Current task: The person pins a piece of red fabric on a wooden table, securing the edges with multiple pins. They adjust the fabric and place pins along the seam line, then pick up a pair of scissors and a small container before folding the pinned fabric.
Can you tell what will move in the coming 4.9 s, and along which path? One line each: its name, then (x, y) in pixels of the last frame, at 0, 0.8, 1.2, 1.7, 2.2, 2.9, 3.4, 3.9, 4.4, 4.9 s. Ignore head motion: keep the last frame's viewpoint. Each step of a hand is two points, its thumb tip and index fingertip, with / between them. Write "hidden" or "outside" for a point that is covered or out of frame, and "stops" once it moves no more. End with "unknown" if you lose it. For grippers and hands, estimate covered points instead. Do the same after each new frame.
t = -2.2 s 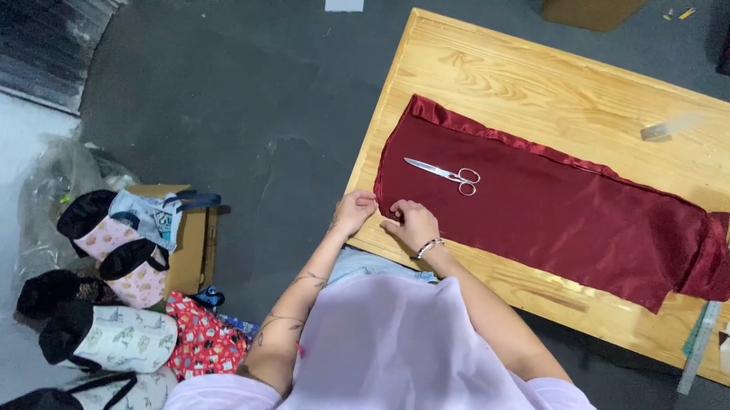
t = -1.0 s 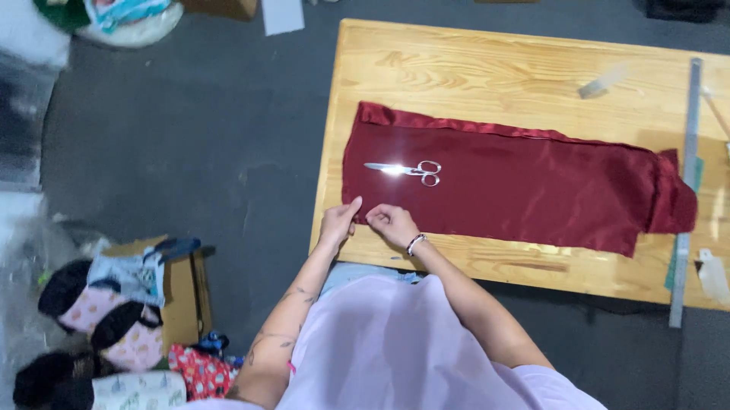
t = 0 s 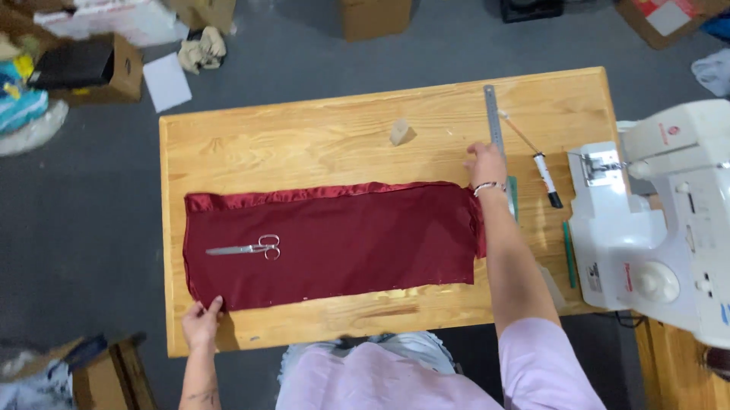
red satin fabric: (336, 243) (348, 235) (348, 239) (322, 254) (320, 254) (325, 257) (322, 260) (324, 259) (318, 262) (314, 263)
silver sewing pin: hidden hidden hidden hidden hidden hidden hidden hidden (241, 299) (226, 308)
left hand: (220, 297)/(217, 309) (224, 301)/(203, 316) (223, 313)/(218, 304) (206, 315)/(207, 307) (211, 313)/(212, 305) (206, 317)/(207, 308) (200, 319)/(201, 311) (201, 318)/(202, 310) (175, 311)/(202, 311) (204, 324)/(206, 307)
right hand: (467, 162)/(469, 151) (374, 201)/(370, 197) (248, 293)/(247, 288) (210, 323)/(205, 313) (207, 321)/(206, 315) (216, 319)/(212, 305) (204, 318)/(208, 309) (245, 311)/(234, 308) (245, 302)/(243, 299) (228, 314)/(225, 308)

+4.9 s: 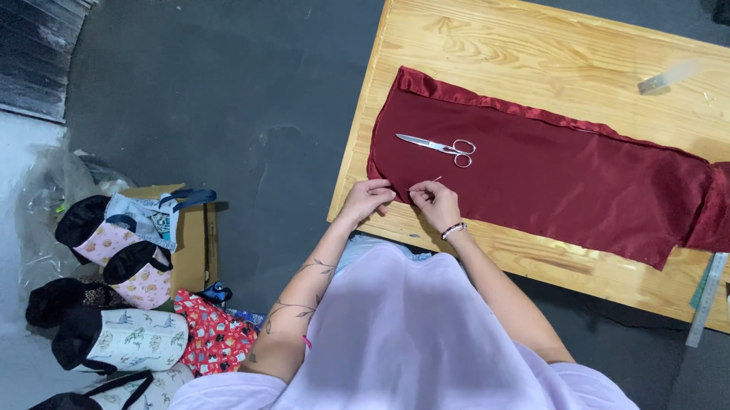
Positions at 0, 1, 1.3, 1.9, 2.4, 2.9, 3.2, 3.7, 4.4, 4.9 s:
silver sewing pin: (411, 190) (411, 187) (408, 186) (396, 194) (395, 203) (393, 201) (390, 197) (382, 197) hidden hidden
silver sewing pin: (437, 179) (437, 179) (437, 179) (437, 179) (437, 179) (437, 179) (437, 179) (438, 180) (440, 181) (419, 186)
left hand: (395, 195)/(388, 183) (385, 163)/(372, 170) (390, 191)/(382, 188) (382, 190)/(377, 187) (383, 191)/(376, 187) (385, 189)/(383, 186) (386, 188)/(385, 190) (385, 183)/(385, 185) (398, 165)/(396, 172) (395, 172)/(398, 163)
right hand: (413, 196)/(411, 189) (413, 194)/(412, 188) (412, 194)/(411, 187) (402, 202)/(401, 195) (402, 207)/(402, 201) (401, 202)/(398, 197) (401, 199)/(407, 187) (434, 181)/(438, 171) (438, 184)/(442, 175) (431, 188)/(429, 183)

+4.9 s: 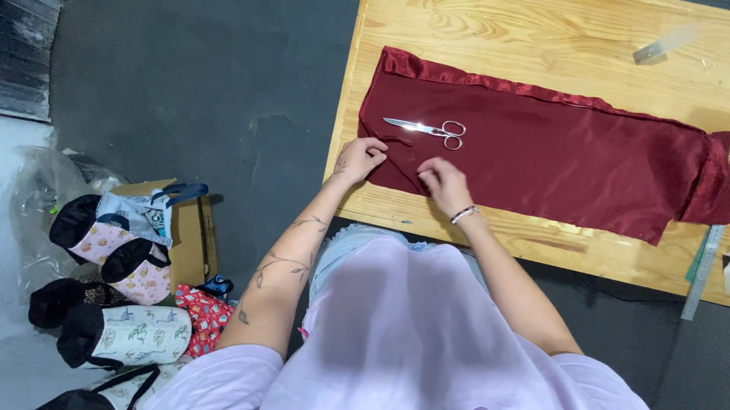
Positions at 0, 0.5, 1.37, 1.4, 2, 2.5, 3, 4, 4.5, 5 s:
silver sewing pin: (409, 171) (388, 177) (389, 177) (389, 177) hidden hidden hidden (386, 184) hidden hidden
left hand: (384, 158)/(387, 149) (370, 168)/(360, 165) (376, 175)/(363, 166) (376, 176)/(365, 168) (374, 172)/(367, 175) (373, 171)/(363, 172) (374, 175)/(374, 167) (379, 175)/(364, 164) (384, 173)/(368, 164) (381, 170)/(364, 168)
right hand: (422, 174)/(419, 169) (391, 178)/(389, 175) (391, 181)/(390, 176) (391, 181)/(389, 176) (392, 190)/(392, 184) (392, 190)/(392, 186) (392, 190)/(392, 186) (394, 184)/(391, 181) (390, 180)/(402, 166) (443, 158)/(449, 155)

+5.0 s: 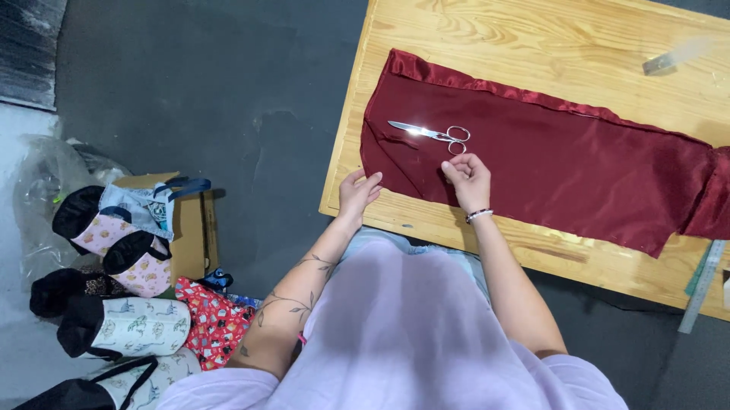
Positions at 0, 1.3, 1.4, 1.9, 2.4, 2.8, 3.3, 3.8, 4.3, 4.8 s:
left hand: (383, 173)/(365, 170) (414, 162)/(411, 153) (418, 160)/(410, 152) (425, 175)/(404, 160) (404, 149)/(393, 159) (382, 156)/(373, 167) (380, 173)/(371, 168) (405, 181)/(391, 186) (426, 186)/(413, 193) (423, 190)/(413, 194)
right hand: (445, 164)/(452, 161) (423, 195)/(424, 189) (420, 196)/(421, 193) (448, 187)/(460, 190) (465, 192)/(466, 186) (491, 187)/(491, 179) (514, 194)/(507, 184) (485, 184)/(479, 179) (451, 191)/(449, 186) (440, 203)/(438, 197)

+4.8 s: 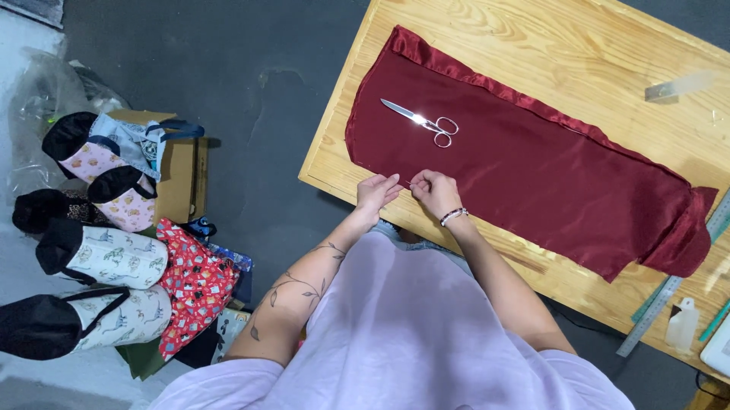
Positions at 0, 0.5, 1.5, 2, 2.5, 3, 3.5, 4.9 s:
silver sewing pin: (408, 183) (405, 187) hidden hidden hidden hidden hidden (452, 206)
left hand: (400, 176)/(392, 177) (403, 176)/(394, 177) (403, 173)/(399, 179) (422, 178)/(411, 188) (419, 178)/(411, 185) (436, 191)/(426, 192) (433, 191)/(423, 192) (430, 187)/(420, 187)
right hand: (413, 190)/(412, 185) (412, 191)/(412, 186) (413, 179)/(425, 170) (444, 198)/(443, 185) (440, 197)/(440, 192) (443, 200)/(443, 188) (452, 179)/(459, 174) (457, 211)/(456, 203)

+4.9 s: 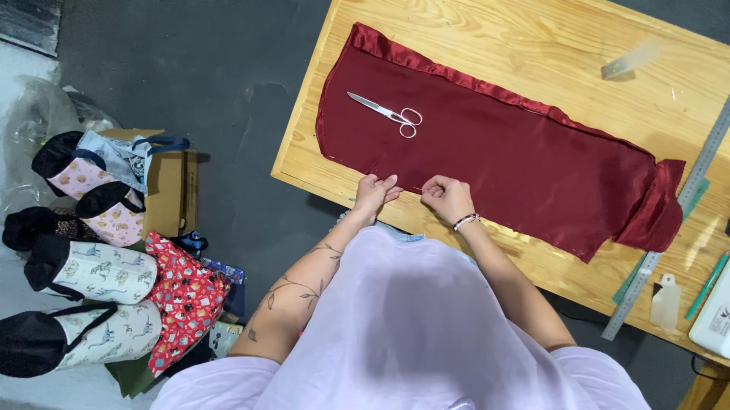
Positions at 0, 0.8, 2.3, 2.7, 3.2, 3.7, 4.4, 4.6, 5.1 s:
left hand: (397, 176)/(390, 178) (399, 176)/(394, 178) (394, 172)/(385, 176) (362, 154)/(364, 162) (350, 157)/(343, 159) (429, 79)/(425, 77) (327, 161)/(319, 161) (342, 150)/(335, 155) (343, 151)/(333, 159)
right hand: (424, 197)/(423, 190) (420, 197)/(420, 193) (457, 173)/(463, 170) (578, 106)/(596, 92) (677, 126)/(692, 119) (660, 90)/(676, 96) (611, 115)/(608, 107) (450, 176)/(449, 174) (425, 206)/(427, 201)

